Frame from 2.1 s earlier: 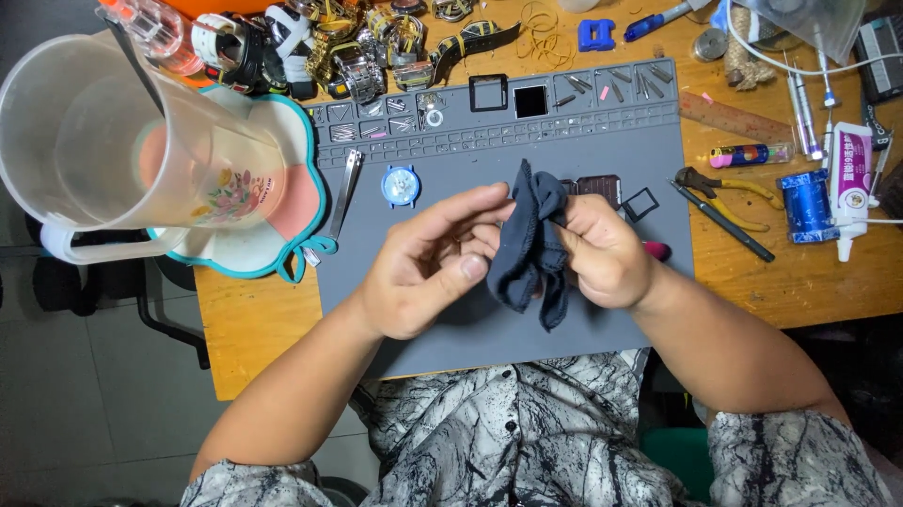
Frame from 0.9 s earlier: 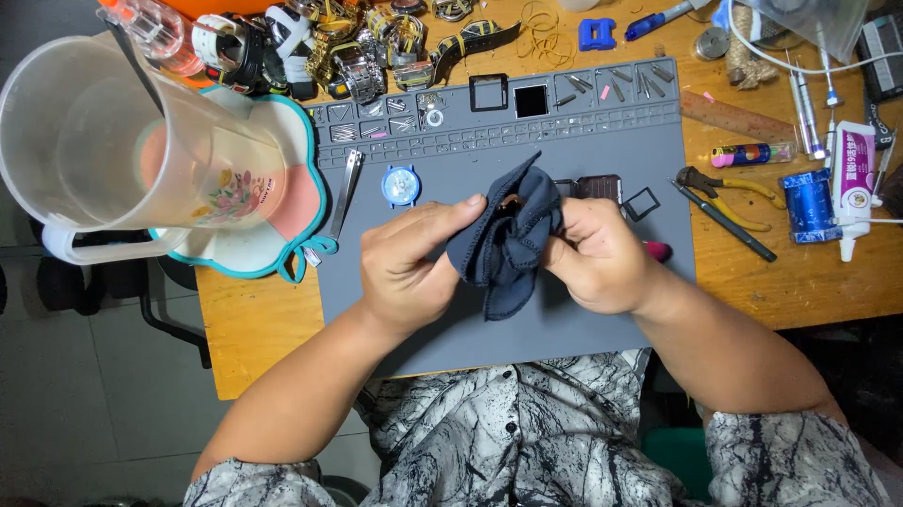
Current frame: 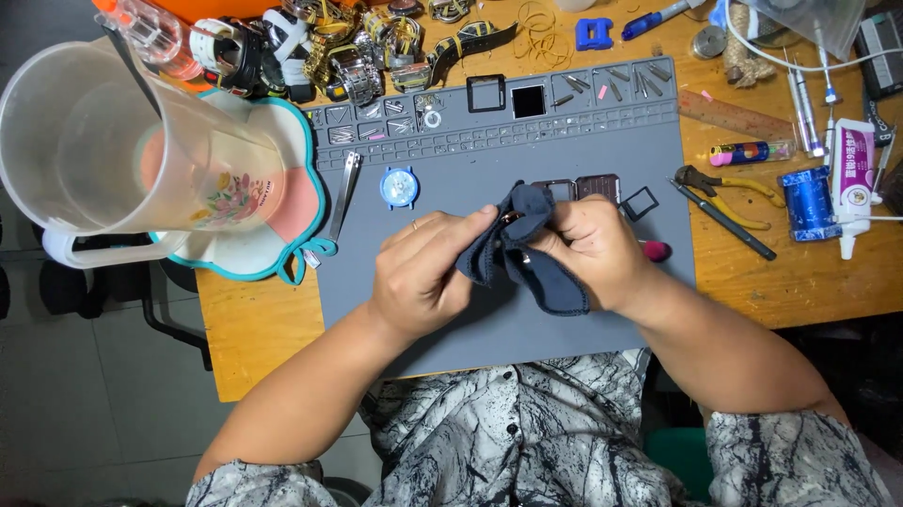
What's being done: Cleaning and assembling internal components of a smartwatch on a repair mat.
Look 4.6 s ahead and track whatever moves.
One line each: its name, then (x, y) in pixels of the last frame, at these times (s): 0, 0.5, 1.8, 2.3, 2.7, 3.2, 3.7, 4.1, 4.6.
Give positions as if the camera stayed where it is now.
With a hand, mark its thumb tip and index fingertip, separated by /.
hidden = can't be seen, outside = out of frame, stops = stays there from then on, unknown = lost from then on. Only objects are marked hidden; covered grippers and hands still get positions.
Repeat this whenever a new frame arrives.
dark blue cleaning cloth: (519, 246) (527, 250) (536, 252) (500, 227) (503, 206) (511, 215) (509, 214) (544, 198) (521, 195)
copper smartwatch case frame: (515, 237) (521, 256) (525, 272) (490, 223) (492, 209) (478, 208) (479, 215) (504, 208) (493, 203)
left hand: (468, 233)/(488, 215) (485, 248)/(504, 230) (501, 248)/(502, 204) (469, 222)/(456, 207) (471, 215)/(429, 138) (457, 232)/(429, 161) (462, 224)/(439, 170) (471, 220)/(431, 137) (476, 231)/(453, 157)
right hand: (515, 225)/(503, 236) (513, 244)/(516, 229) (510, 241)/(503, 237) (487, 251)/(484, 238) (505, 227)/(502, 212) (513, 219)/(540, 233) (506, 227)/(546, 251) (553, 180)/(600, 226) (531, 203)/(521, 202)

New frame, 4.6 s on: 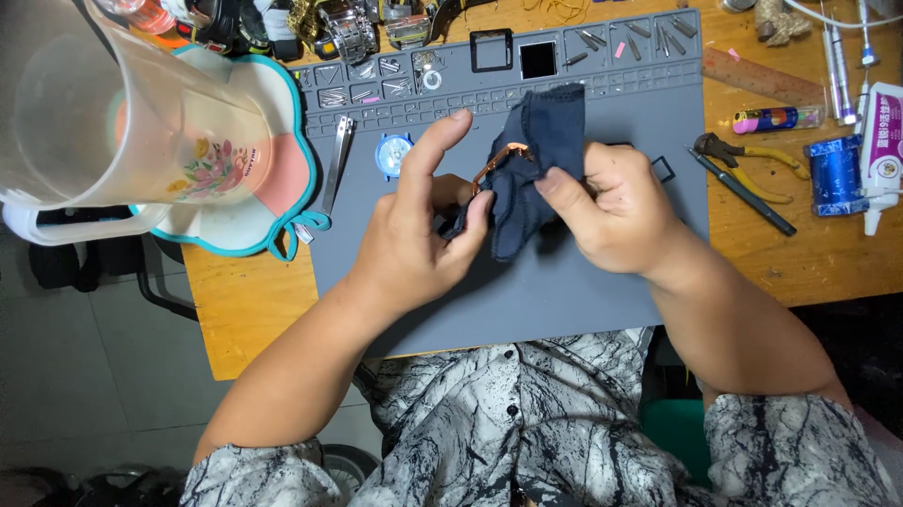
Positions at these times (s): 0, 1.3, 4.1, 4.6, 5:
dark blue cleaning cloth: (533, 162) (563, 185) (780, 257) (588, 301) (595, 302)
copper smartwatch case frame: (502, 172) (515, 163) (511, 151) (463, 184) (463, 184)
left hand: (483, 203)/(459, 118) (483, 189)/(496, 164) (510, 155)/(507, 131) (520, 200)/(517, 192) (528, 223)/(526, 215)
right hand: (545, 172)/(533, 170) (560, 176)/(570, 187) (805, 212)/(747, 256) (637, 248)/(588, 254) (633, 259)/(605, 248)

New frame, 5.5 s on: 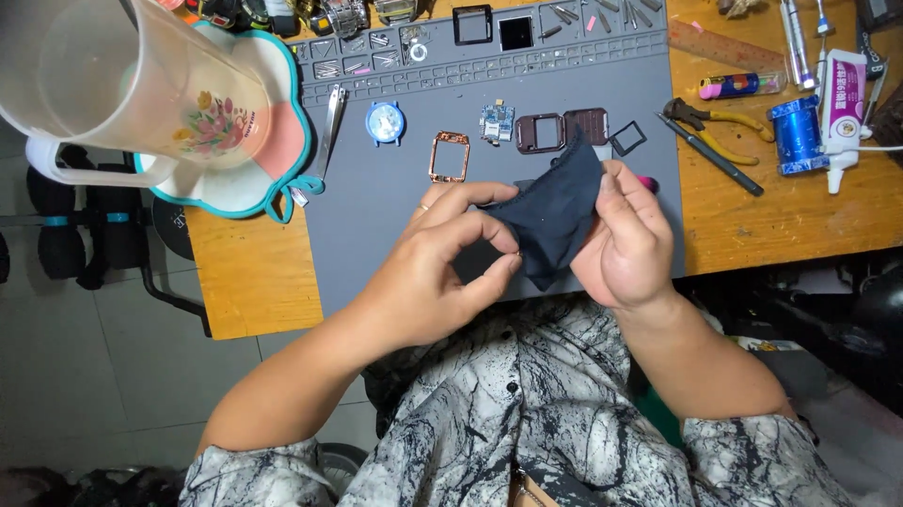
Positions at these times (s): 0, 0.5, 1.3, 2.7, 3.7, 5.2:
dark blue cleaning cloth: (553, 211) (546, 210) (555, 234) (543, 153) (514, 156) (501, 164)
copper smartwatch case frame: (449, 158) (449, 158) hidden (462, 164) (454, 124) (454, 124)
left hand: (512, 262)/(509, 252) (575, 307)/(571, 297) (509, 210)/(499, 182) (463, 184)/(471, 141) (476, 158)/(485, 148) (484, 166)/(484, 154)
right hand: (607, 181)/(588, 182) (565, 207)/(545, 192) (536, 199)/(516, 177) (575, 116)/(566, 132) (527, 128)/(520, 131) (500, 148)/(492, 147)

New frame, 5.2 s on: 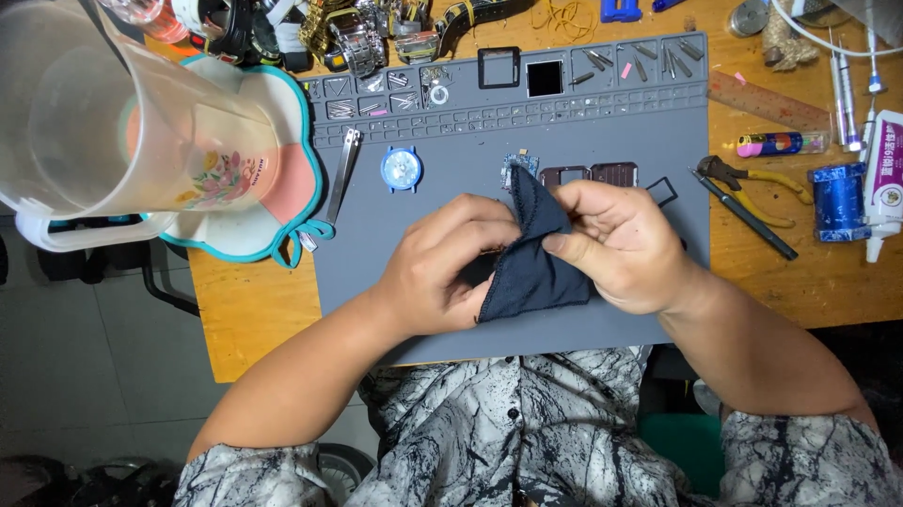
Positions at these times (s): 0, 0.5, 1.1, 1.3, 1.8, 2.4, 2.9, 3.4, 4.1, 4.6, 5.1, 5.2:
dark blue cleaning cloth: (536, 253) (536, 262) (552, 251) (553, 262) (543, 264) (548, 267) (533, 255) (528, 244) (532, 248) (610, 237) (701, 226) (721, 223)
tiny copper button: hidden hidden hidden hidden (504, 251) hidden hidden hidden hidden (495, 225) (472, 206) (478, 208)
left hand: (520, 265)/(518, 242) (506, 268)/(511, 253) (515, 284)/(538, 258) (509, 272)/(535, 248) (486, 254)/(510, 234) (499, 277)/(523, 260) (501, 294)/(531, 272) (510, 247)/(524, 240) (518, 249)/(511, 245) (493, 234)/(489, 223) (472, 212)/(463, 205) (473, 217)/(470, 208)
right hand: (534, 231)/(525, 229) (545, 224)/(536, 237) (568, 207)/(547, 237) (549, 221)/(531, 235) (545, 259)/(539, 245) (538, 275)/(552, 263) (544, 252)/(539, 233) (541, 244)/(525, 226) (539, 234)/(544, 239) unknown

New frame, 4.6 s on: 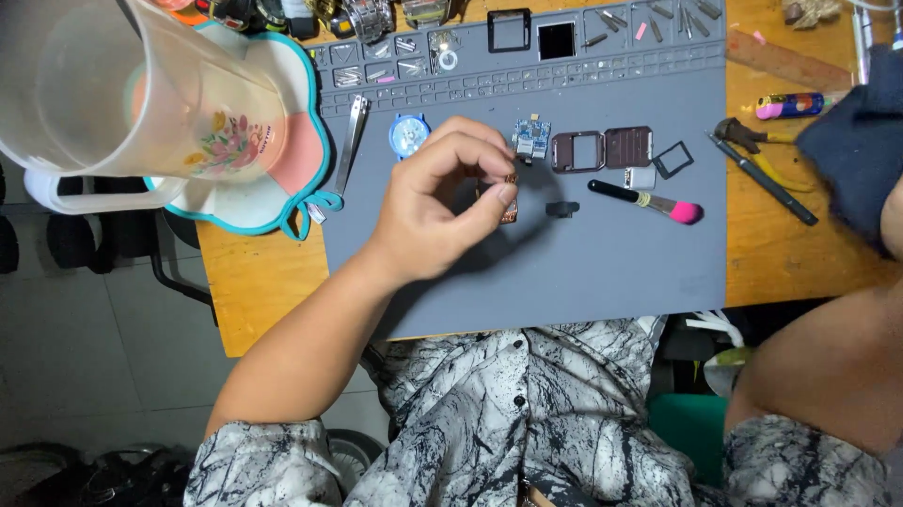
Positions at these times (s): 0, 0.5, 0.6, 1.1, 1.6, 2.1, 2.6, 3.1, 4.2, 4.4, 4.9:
dark blue cleaning cloth: (643, 195) (768, 179) (797, 176) stops
tiny copper button: (511, 179) (485, 166) (491, 168) (475, 171) (461, 174) (450, 177) hidden hidden hidden hidden hidden
left hand: (509, 188)/(505, 176) (485, 172)/(476, 165) (486, 179)/(484, 167) (491, 166)/(509, 159) (469, 194)/(450, 168) (451, 187)/(431, 168) (439, 184)/(442, 174) (476, 160)/(470, 164) (469, 171)/(465, 164) stops

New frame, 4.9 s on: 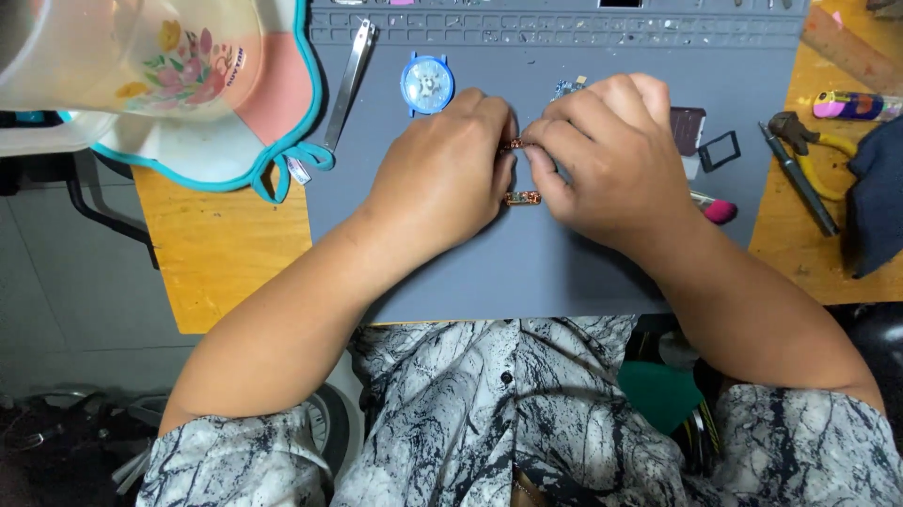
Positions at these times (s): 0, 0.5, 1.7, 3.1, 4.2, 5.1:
copper smartwatch case frame: (522, 172) (520, 173) (610, 212) (539, 193) stops
small blue circuit board: (570, 92) (570, 92) (570, 92) (570, 92) (570, 92) (566, 119)
left hand: (503, 156)/(499, 143) (498, 151)/(492, 145) (599, 247)/(587, 247) (509, 127)/(515, 103) (494, 126)/(535, 117) (574, 144)/(588, 118)
right hand: (542, 137)/(535, 144) (521, 133)/(526, 136) (650, 211)/(637, 202) (668, 123)/(690, 89) (593, 151)/(602, 67) (583, 154)/(596, 85)

